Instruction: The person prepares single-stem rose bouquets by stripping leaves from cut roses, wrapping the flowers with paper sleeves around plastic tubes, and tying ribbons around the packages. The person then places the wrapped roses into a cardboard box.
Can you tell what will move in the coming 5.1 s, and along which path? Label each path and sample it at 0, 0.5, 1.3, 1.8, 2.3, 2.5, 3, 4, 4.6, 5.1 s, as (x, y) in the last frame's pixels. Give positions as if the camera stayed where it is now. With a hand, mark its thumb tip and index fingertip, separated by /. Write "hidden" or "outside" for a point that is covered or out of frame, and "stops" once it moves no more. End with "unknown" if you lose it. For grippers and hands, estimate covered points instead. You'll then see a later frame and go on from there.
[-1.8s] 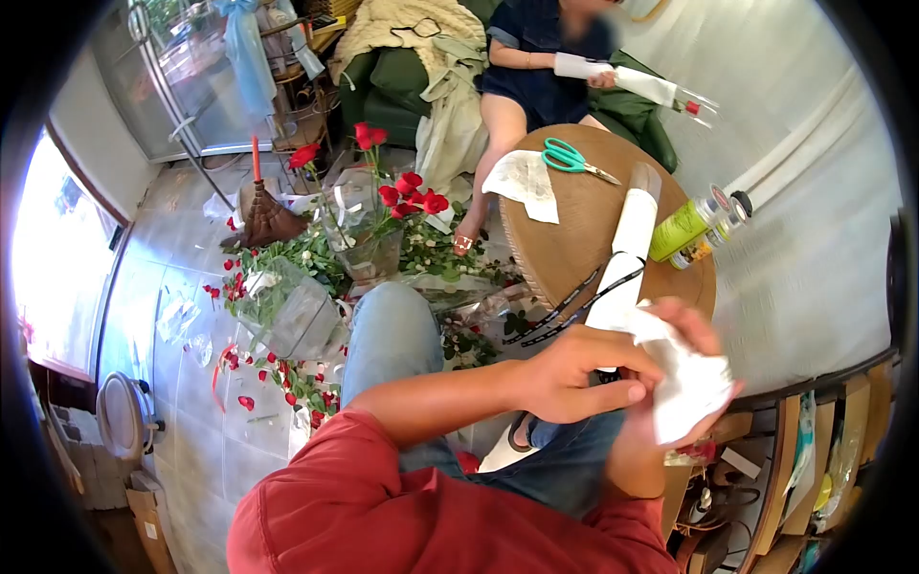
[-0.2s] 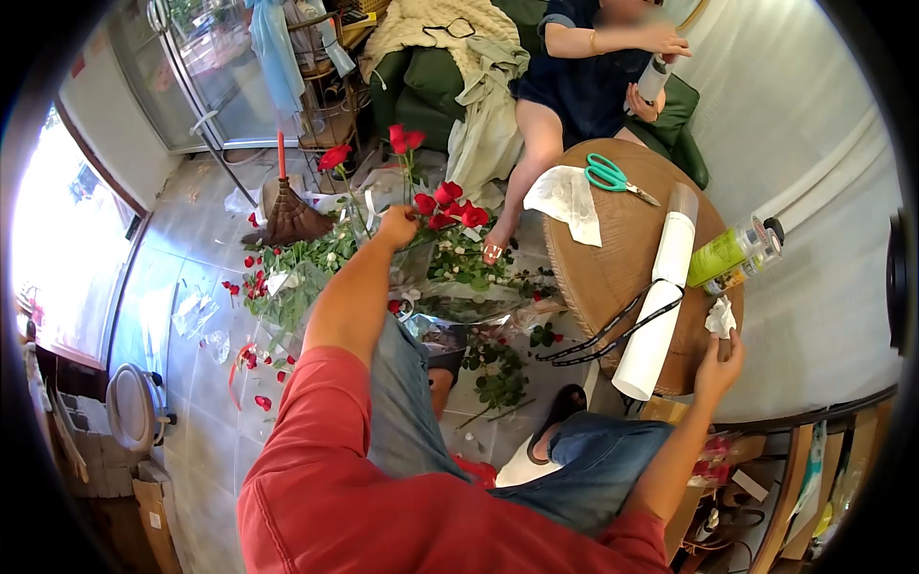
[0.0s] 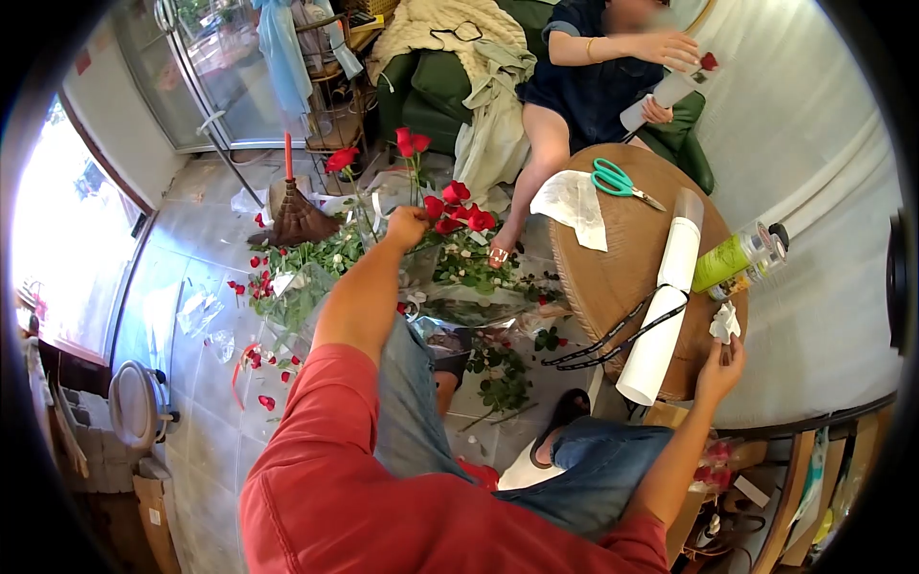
red rose with leafy stem: (432, 208) (377, 152) (642, 361) (589, 350) (615, 360) (594, 375) (569, 482) (569, 435) (588, 414) (583, 462)
left hand: (428, 223)/(426, 216) (397, 165)/(390, 164) (600, 374)/(603, 354) (557, 402)/(570, 386) (550, 412)/(557, 409) (562, 414)/(576, 388) (552, 452)/(577, 443) (548, 432)/(567, 422) (565, 433)/(564, 429) (553, 482)/(585, 396)
right hand: (719, 340)/(731, 334) (729, 341)/(740, 335) (571, 423)/(570, 406) (557, 426)/(553, 418) (563, 411)/(562, 403) (562, 413)/(563, 402) (552, 429)/(556, 415) (570, 429)/(576, 412) (572, 427)/(574, 419) (566, 451)/(574, 442)

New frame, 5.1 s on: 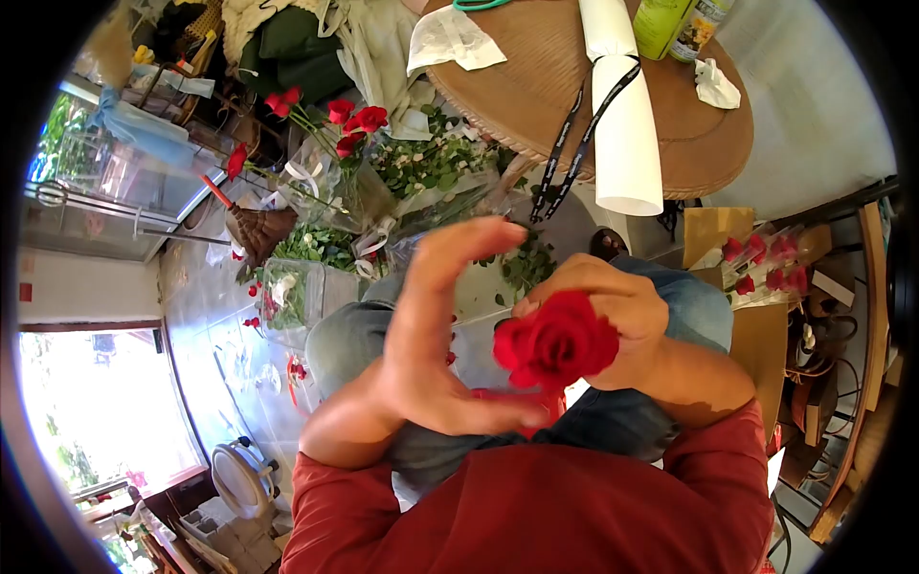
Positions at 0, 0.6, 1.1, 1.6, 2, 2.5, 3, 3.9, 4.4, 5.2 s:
red rose with leafy stem: (556, 344) (525, 409) (556, 357) (530, 278) (513, 285) (508, 282) (510, 305) (203, 295) hidden hidden
long-stemmed red rose: (292, 96) (292, 96) (292, 96) (292, 96) (292, 96) (292, 96) (292, 96) (292, 96) (292, 96) (311, 107)
left hand: (535, 384)/(499, 242) (571, 398)/(551, 357) (561, 401)/(519, 284) (518, 320)/(497, 275) (499, 281)/(489, 246) (506, 275)/(497, 245) (403, 214)/(404, 212) (250, 290)/(264, 278) (228, 369)/(213, 362) (320, 135)/(318, 132)
right hand: (540, 331)/(537, 315) (532, 359)/(537, 348) (534, 364)/(538, 327) (538, 304)/(536, 297) (521, 311)/(517, 305) (518, 309)/(514, 304) (527, 313)/(523, 306) (531, 277)/(516, 245) (561, 318)/(513, 288) (533, 338)/(514, 295)

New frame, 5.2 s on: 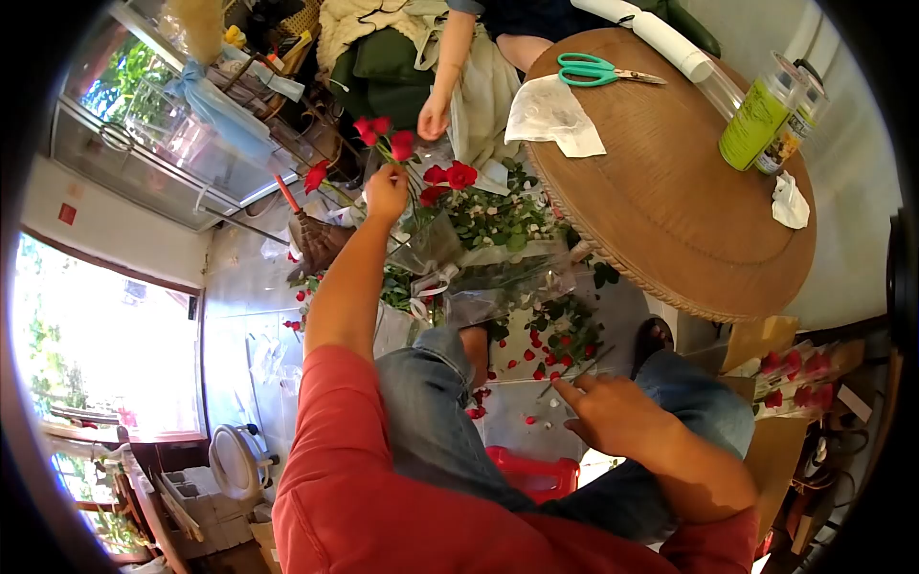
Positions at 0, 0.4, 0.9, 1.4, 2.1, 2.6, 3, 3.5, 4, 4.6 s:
long-stemmed red rose: (401, 145) (332, 146) (287, 161) (283, 146) (323, 202) stops
left hand: (405, 175)/(403, 171) (346, 176)/(344, 170) (324, 204)/(321, 198) (319, 186)/(311, 178) (554, 383)/(554, 367) (674, 480)/(705, 416) (677, 449)/(698, 401) (668, 458)/(696, 407) (655, 460)/(683, 404) (635, 461)/(670, 408)
right hand: (571, 428)/(563, 385) (567, 441)/(555, 398) (566, 442)/(556, 403) (572, 444)/(556, 409) (625, 450)/(635, 432) (694, 485)/(725, 461) (718, 566)/(719, 567) outside outside outside

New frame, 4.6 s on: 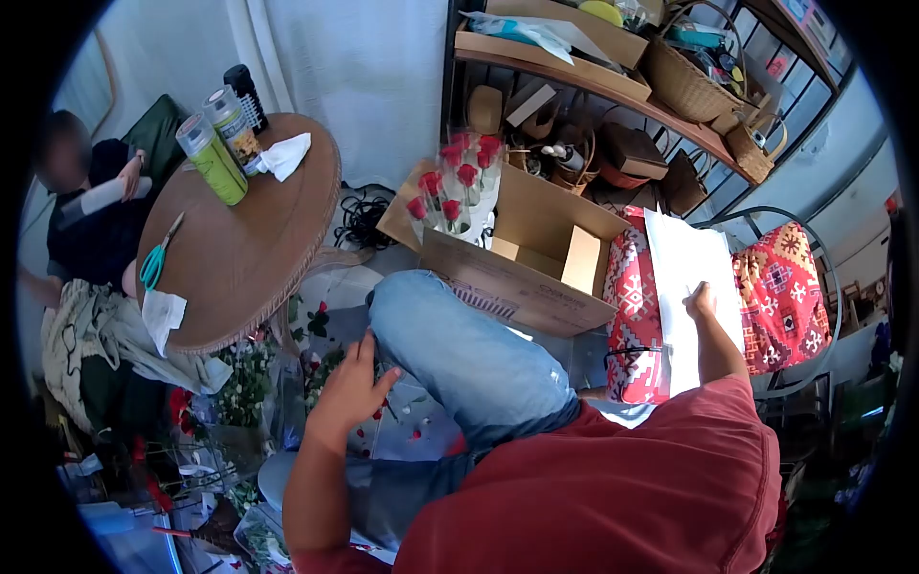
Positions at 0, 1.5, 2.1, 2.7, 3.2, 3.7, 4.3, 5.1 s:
rose wrapped in tube and white sleeve: (452, 214) (452, 214) (452, 214) (452, 214) (452, 214) (474, 210) (477, 169) (460, 203)
white wrapping sheet with clear film: (694, 287) (693, 277) (687, 267) stops
right hand: (689, 294)/(695, 292) (685, 290)/(686, 289) (540, 232)/(540, 211) (488, 215)/(486, 208) (477, 228)/(460, 218) (482, 207)/(483, 205) (475, 134)/(480, 132) (459, 199)/(460, 192)

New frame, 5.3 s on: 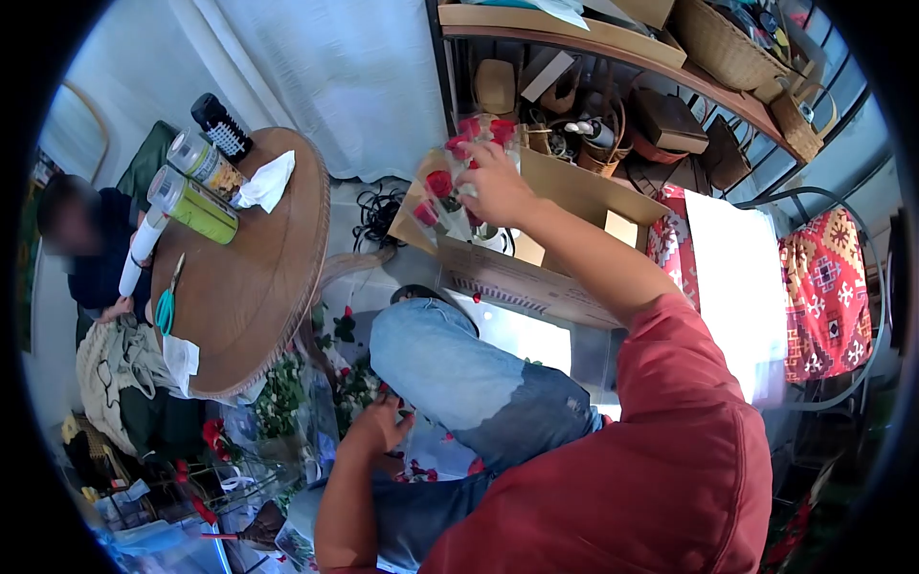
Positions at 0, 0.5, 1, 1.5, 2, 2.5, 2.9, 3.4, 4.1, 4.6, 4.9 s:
white wrapping sheet with clear film: (735, 277) (739, 276) (743, 265) (726, 265) (673, 249) (683, 273) (481, 350) (440, 350) (465, 308) (470, 291) (464, 300)
white wrapping sheet with clear film: hidden hidden hidden hidden hidden hidden (363, 290) (421, 470) (338, 272) (350, 253) (540, 369)
white wrapping paper sheet: hidden hidden hidden hidden (653, 337) (722, 395) (722, 395) (653, 237) (701, 234) (734, 283) (741, 277)
left hand: (410, 419)/(396, 396) (413, 429)/(398, 396) (408, 431)/(393, 394) (403, 438)/(388, 400) (387, 445)/(369, 404) (432, 433)/(418, 392) (408, 378)/(416, 352) (401, 379)/(406, 388) (389, 373)/(392, 377) stops
right hand: (469, 200)/(466, 184) (691, 274)/(716, 273) (714, 283)/(730, 280) (753, 227)/(763, 221) (732, 219)/(738, 213) (667, 201)/(667, 209) (410, 373)/(412, 369) (695, 258)/(720, 267) (753, 246)/(753, 250) (783, 262)/(787, 256) (655, 232)/(652, 231)

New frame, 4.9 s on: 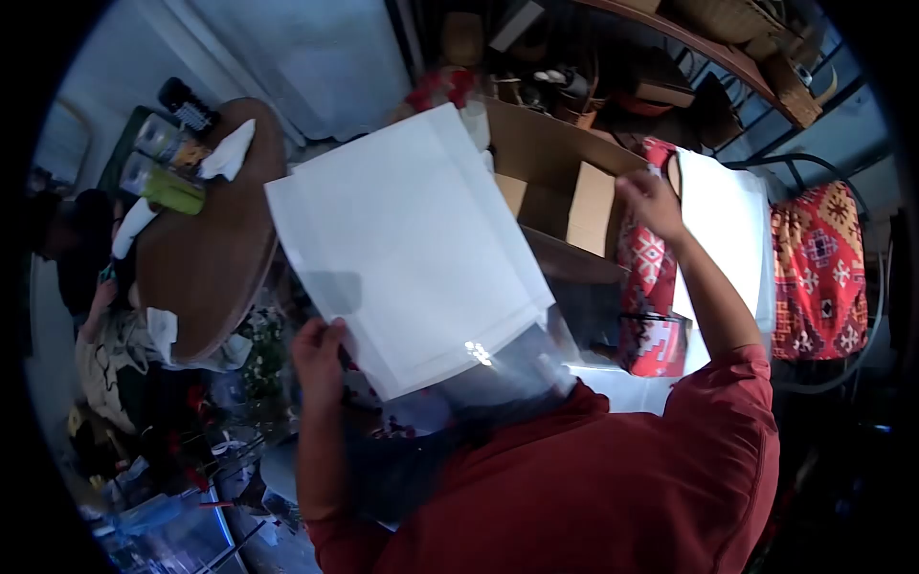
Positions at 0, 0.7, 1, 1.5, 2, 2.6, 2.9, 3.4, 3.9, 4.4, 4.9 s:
crumpled white tissue: (227, 152) (227, 152) (227, 152) (227, 152) (227, 152) (227, 152) (227, 152) (219, 152) (214, 132) (193, 128) (193, 128)
white wrapping sheet with clear film: (409, 251) (386, 262) (375, 269) (379, 269) (340, 279) (250, 293) (240, 296) (239, 282) (226, 271) stops
white wrapping sheet with clear film: (481, 323) (636, 181) (725, 235) (715, 226) stops
spray can with yellow and black label: (172, 143) (172, 143) (172, 143) (172, 143) (172, 143) (172, 143) (172, 143) (172, 143) (172, 143) (174, 147) (155, 195)
left hand: (338, 323)/(340, 326) (317, 324)/(315, 340) (312, 321)/(311, 337) (318, 323)/(320, 326) (260, 327)/(256, 320) (176, 285)/(179, 277) (192, 274)/(184, 260) (247, 283)/(220, 258) (233, 268)/(210, 244) (231, 274)/(207, 252) (226, 262)/(203, 244)
right hand: (623, 182)/(622, 182) (711, 202)/(711, 209) (768, 259)/(770, 263) (664, 231)/(695, 209) (619, 196)/(629, 168) (208, 305)/(205, 268) (210, 269)/(212, 240) (229, 145)/(233, 122) (228, 115)/(234, 99) (178, 164)/(180, 133) (190, 203)/(164, 171)

